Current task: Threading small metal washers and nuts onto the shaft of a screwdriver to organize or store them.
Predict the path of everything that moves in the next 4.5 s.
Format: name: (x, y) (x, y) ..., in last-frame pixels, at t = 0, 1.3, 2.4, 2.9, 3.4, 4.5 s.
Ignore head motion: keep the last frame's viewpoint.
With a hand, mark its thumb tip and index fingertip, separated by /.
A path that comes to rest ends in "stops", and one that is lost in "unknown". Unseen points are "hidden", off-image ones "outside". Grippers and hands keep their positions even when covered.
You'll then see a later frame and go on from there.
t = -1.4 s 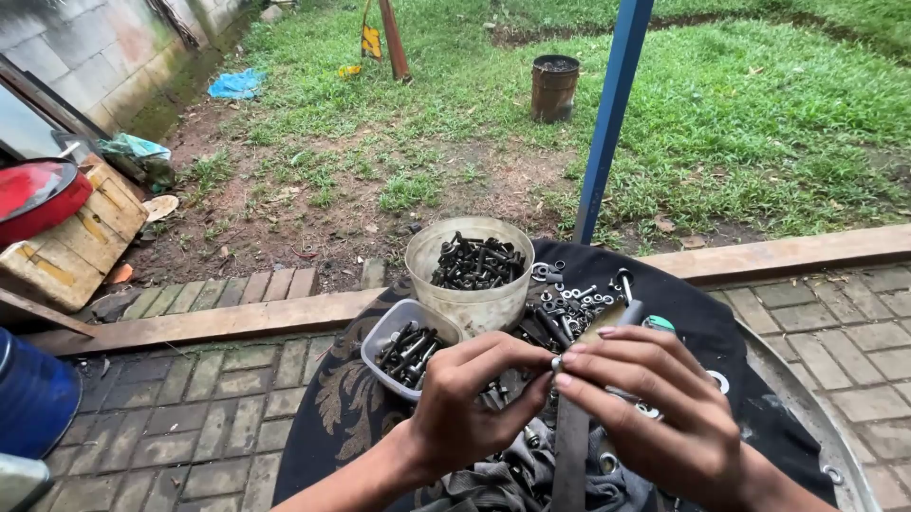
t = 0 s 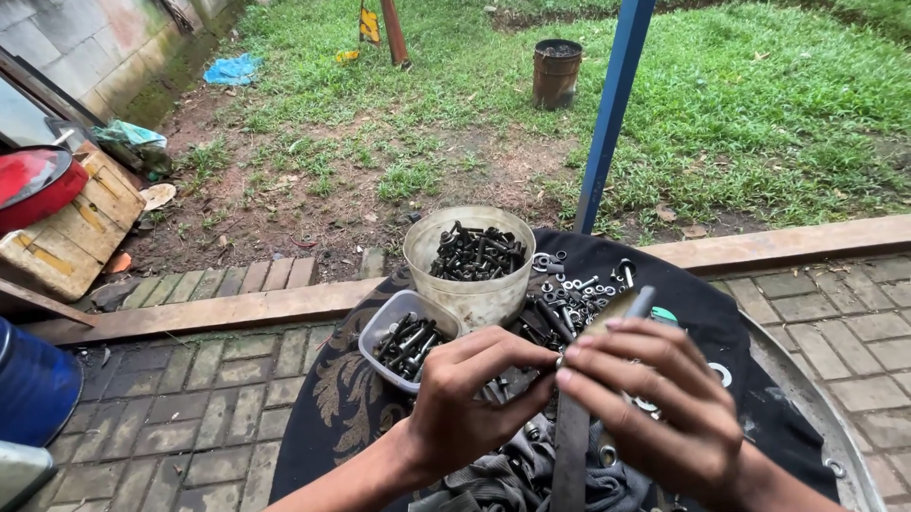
left hand: (549, 380)/(552, 361) (554, 385)/(556, 367) outside unknown
right hand: (578, 398)/(559, 380) (587, 398)/(569, 374) (596, 332)/(587, 319) (615, 352)/(601, 337) (609, 337)/(598, 324) (616, 333)/(607, 320)

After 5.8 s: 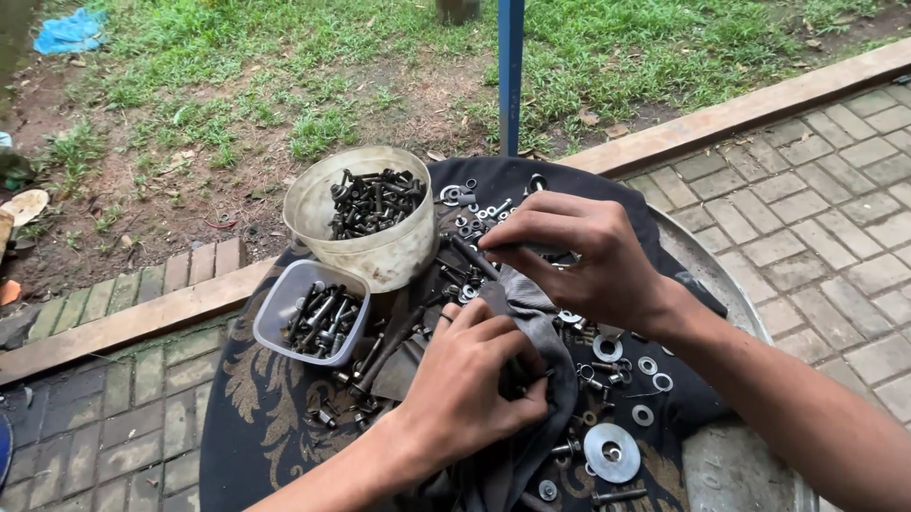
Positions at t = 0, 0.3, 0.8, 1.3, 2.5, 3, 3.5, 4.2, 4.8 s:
folded piece of sandpaper: hidden hidden hidden hidden (542, 273) (530, 254) (532, 269) (492, 293) (493, 247)
round metal washer: hidden (520, 352) (520, 357) (458, 260) (440, 263) (419, 265) (416, 287) (423, 301) (423, 311)
left hand: (538, 388)/(529, 376) (510, 359)/(502, 347) (521, 371)/(506, 339) (459, 283)/(467, 260) (430, 263)/(460, 255) (430, 273)/(433, 262) (437, 303)/(429, 284) (443, 317)/(435, 293) (442, 331)/(440, 303)
right hand: (496, 260)/(487, 246) (498, 265)/(482, 253) (494, 269)/(476, 256) (493, 265)/(481, 245) (487, 257)/(477, 245) (489, 256)/(491, 251) (497, 271)/(496, 268) (475, 296)/(465, 284) (471, 334)/(459, 328)

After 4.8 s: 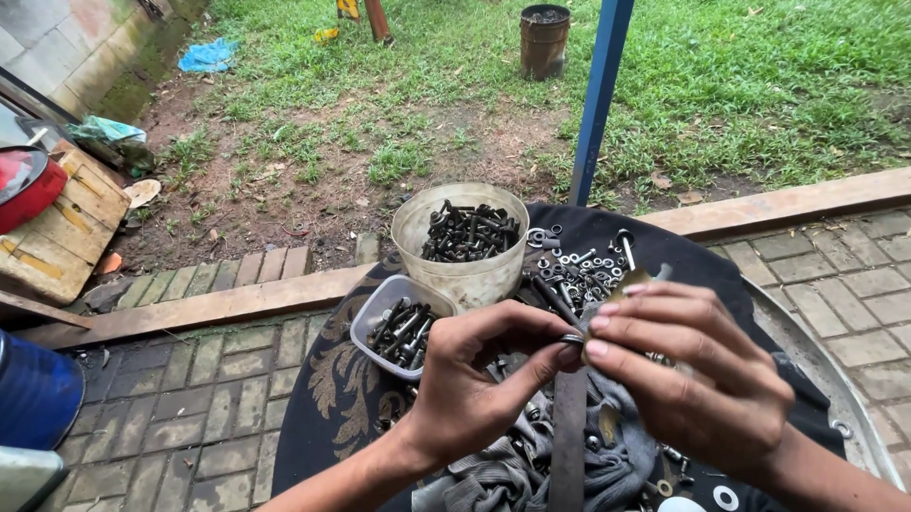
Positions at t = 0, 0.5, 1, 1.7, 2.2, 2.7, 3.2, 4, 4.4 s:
folded piece of sandpaper: (629, 292) (634, 291) (637, 288) (643, 289) (639, 290) (645, 288) (646, 293) (651, 289) (644, 309)
round metal washer: (572, 338) (571, 342) (571, 348) (578, 355) (574, 355) (574, 356) (575, 357) (576, 363) (580, 363)
left hand: (572, 361)/(574, 335) (571, 363)/(569, 338) (571, 368)/(574, 343) (573, 374)/(574, 354) (569, 375)/(572, 352) (569, 373)/(573, 352) (568, 376)/(572, 354) stops
right hand: (595, 369)/(589, 361) (599, 371)/(588, 367) (595, 377)/(586, 365) (604, 372)/(593, 367) (602, 388)/(588, 367) (595, 390)/(586, 372) (593, 392)/(587, 382) (603, 384)/(584, 368) (590, 428)/(573, 411)

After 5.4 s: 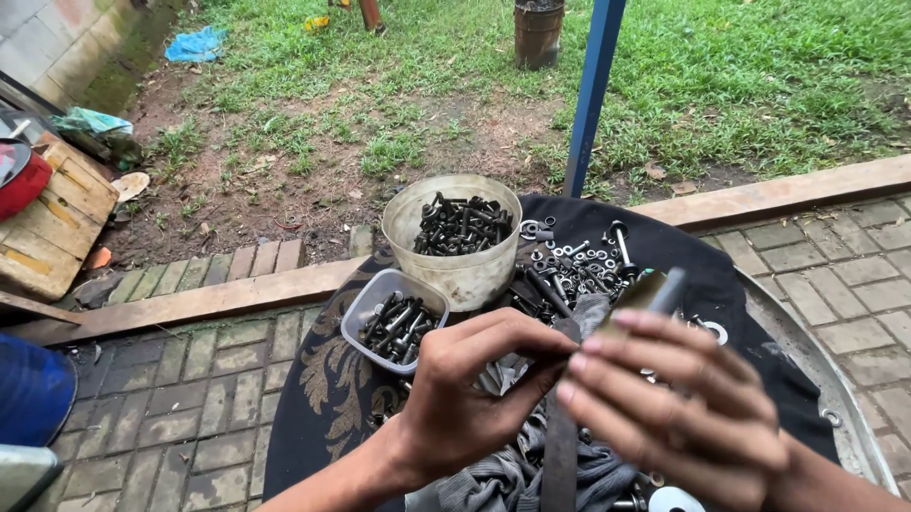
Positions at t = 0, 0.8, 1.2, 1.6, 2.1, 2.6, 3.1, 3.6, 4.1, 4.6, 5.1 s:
folded piece of sandpaper: (643, 299) (638, 322) (618, 290) (630, 280) (626, 288) (633, 286) (637, 293) (638, 301) (634, 312) (633, 314) (619, 314)
right hand: (578, 404)/(560, 400) (632, 338)/(601, 304) (581, 386)/(573, 376) (578, 382)/(573, 365) (577, 396)/(567, 377) (573, 388)/(567, 379) (578, 406)/(568, 392) (575, 425)/(562, 411) (578, 440)/(561, 423) (576, 449)/(554, 432) (585, 459)/(550, 430)

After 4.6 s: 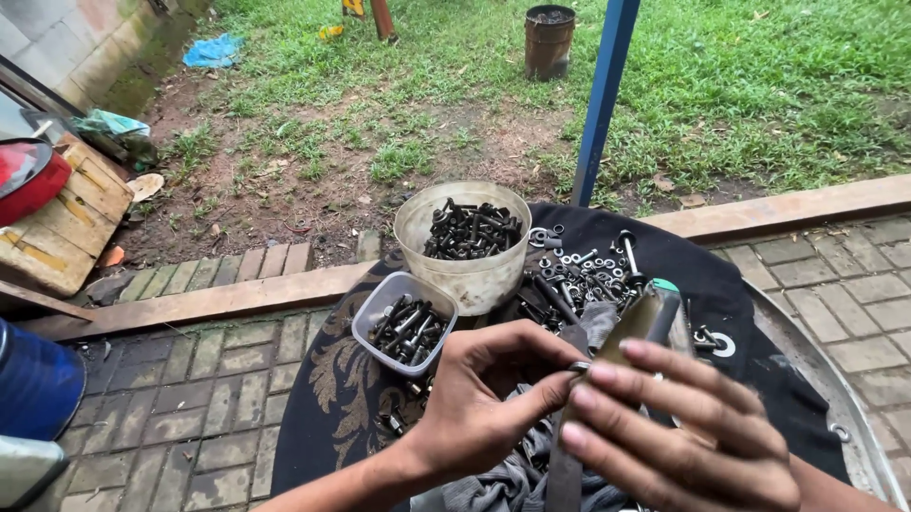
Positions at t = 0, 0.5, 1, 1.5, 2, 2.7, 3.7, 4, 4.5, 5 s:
folded piece of sandpaper: (638, 326) (625, 326) (625, 320) (622, 320) (626, 321) (631, 308) (643, 287) (631, 308) (633, 297) (637, 289)
round metal washer: (579, 367) (569, 360) (572, 356) (571, 356) (573, 360) (576, 360) (570, 348) (574, 359) (568, 356) (563, 353)
left hand: (571, 386)/(580, 370) (570, 382)/(571, 365) (570, 378)/(574, 368) (569, 381)/(576, 370) (572, 380)/(575, 376) (576, 382)/(579, 379) (570, 367)/(569, 355) (566, 377)/(571, 360) (557, 370)/(563, 354) (560, 368)/(556, 356)
right hand: (583, 458)/(561, 441) (592, 468)/(557, 439) (596, 468)/(556, 432) (589, 460)/(552, 432) (598, 468)/(560, 434) (601, 448)/(572, 415) (590, 404)/(582, 372) (597, 441)/(569, 403) (578, 399)/(567, 382) (586, 379)/(569, 352)

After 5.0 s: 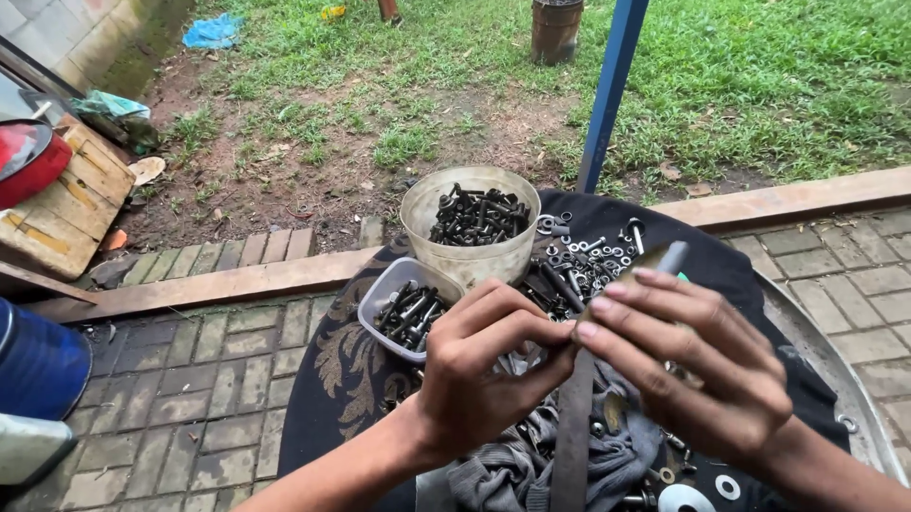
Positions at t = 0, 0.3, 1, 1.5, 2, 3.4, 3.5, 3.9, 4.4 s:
folded piece of sandpaper: (652, 267) (646, 272) (646, 272) (638, 281) (630, 294) (650, 270) (638, 288) (650, 275) (646, 277)
right hand: (596, 359)/(579, 331) (589, 349)/(575, 339) (590, 364)/(576, 344) (583, 381)/(569, 375) (575, 401)/(560, 393) (603, 356)/(584, 337) (584, 392)/(567, 383) (597, 364)/(583, 351) (594, 368)/(577, 356)

